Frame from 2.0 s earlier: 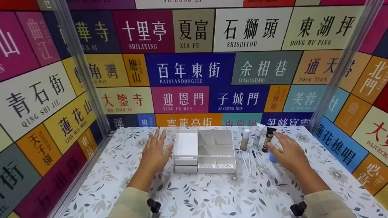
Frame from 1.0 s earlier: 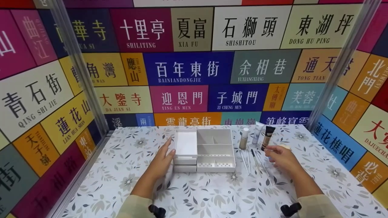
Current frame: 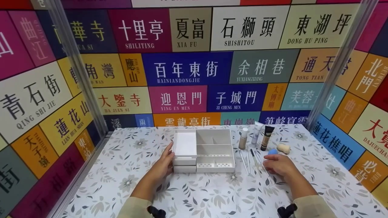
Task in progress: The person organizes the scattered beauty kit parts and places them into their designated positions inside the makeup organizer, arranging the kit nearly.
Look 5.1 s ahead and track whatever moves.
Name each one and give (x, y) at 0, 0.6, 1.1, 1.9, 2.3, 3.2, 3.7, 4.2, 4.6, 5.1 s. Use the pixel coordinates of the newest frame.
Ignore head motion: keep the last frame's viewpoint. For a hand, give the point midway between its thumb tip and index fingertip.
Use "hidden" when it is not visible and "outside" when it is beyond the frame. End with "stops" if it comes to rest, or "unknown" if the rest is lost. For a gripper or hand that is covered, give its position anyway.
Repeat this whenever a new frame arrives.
white makeup brush: (261, 162) (261, 162) (262, 162) (258, 157) (248, 147) (217, 144) (201, 141) (191, 137) (182, 139) (180, 142)
right hand: (267, 158) (266, 162) (267, 162) (262, 155) (253, 150) (220, 140) (204, 136) (194, 133) (185, 135) (183, 139)

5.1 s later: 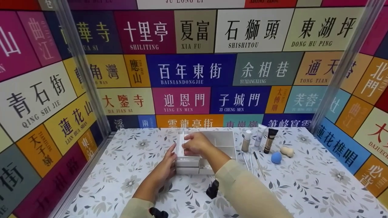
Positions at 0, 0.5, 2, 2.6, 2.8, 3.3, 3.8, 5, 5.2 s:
right hand: (186, 140) (189, 136) (238, 139) (255, 142) (260, 144) (264, 150) (266, 155) (263, 163) (264, 163)

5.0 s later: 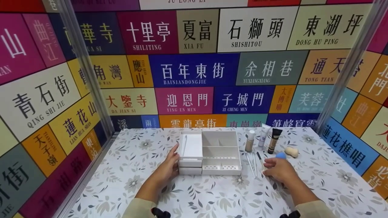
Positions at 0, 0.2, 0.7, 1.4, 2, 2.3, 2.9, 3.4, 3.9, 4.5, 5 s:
thin brush with dark tip: (263, 165) (263, 165) (267, 166) (263, 159) (253, 156) (240, 152) (219, 146) (203, 143) (196, 139) (192, 141) (183, 146)
right hand: (268, 164) (268, 164) (273, 164) (266, 158) (255, 153) (243, 150) (221, 142) (207, 139) (199, 136) stops

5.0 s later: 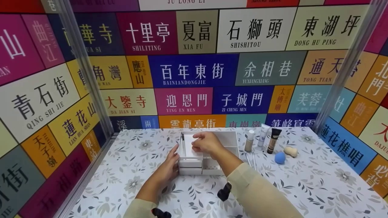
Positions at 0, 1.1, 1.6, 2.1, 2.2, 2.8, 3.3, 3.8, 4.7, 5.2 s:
right hand: (196, 138) (220, 139) (236, 141) (250, 142) (251, 142) (258, 149) (260, 153) (259, 156) (259, 160) (261, 158)

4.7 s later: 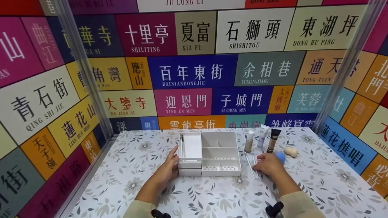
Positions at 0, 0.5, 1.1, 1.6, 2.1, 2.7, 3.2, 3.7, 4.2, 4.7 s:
white makeup brush: (255, 166) (258, 166) (256, 160) (251, 155) (239, 152) (218, 149) (202, 144) (194, 141) (192, 143) (187, 147)
right hand: (259, 161) (261, 158) (259, 152) (253, 148) (242, 145) (221, 142) (205, 139) (198, 136) stops

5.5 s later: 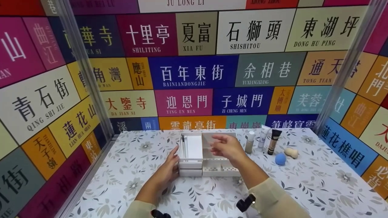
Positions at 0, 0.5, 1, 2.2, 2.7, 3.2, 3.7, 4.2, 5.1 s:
white makeup brush: (250, 165) (250, 165) (250, 165) (250, 165) (250, 165) (251, 166) (253, 167) (251, 159) (240, 152)
right hand: (215, 137) (232, 141) (247, 143) (255, 155) (254, 160) (254, 162) (256, 161) (255, 157) (241, 148)

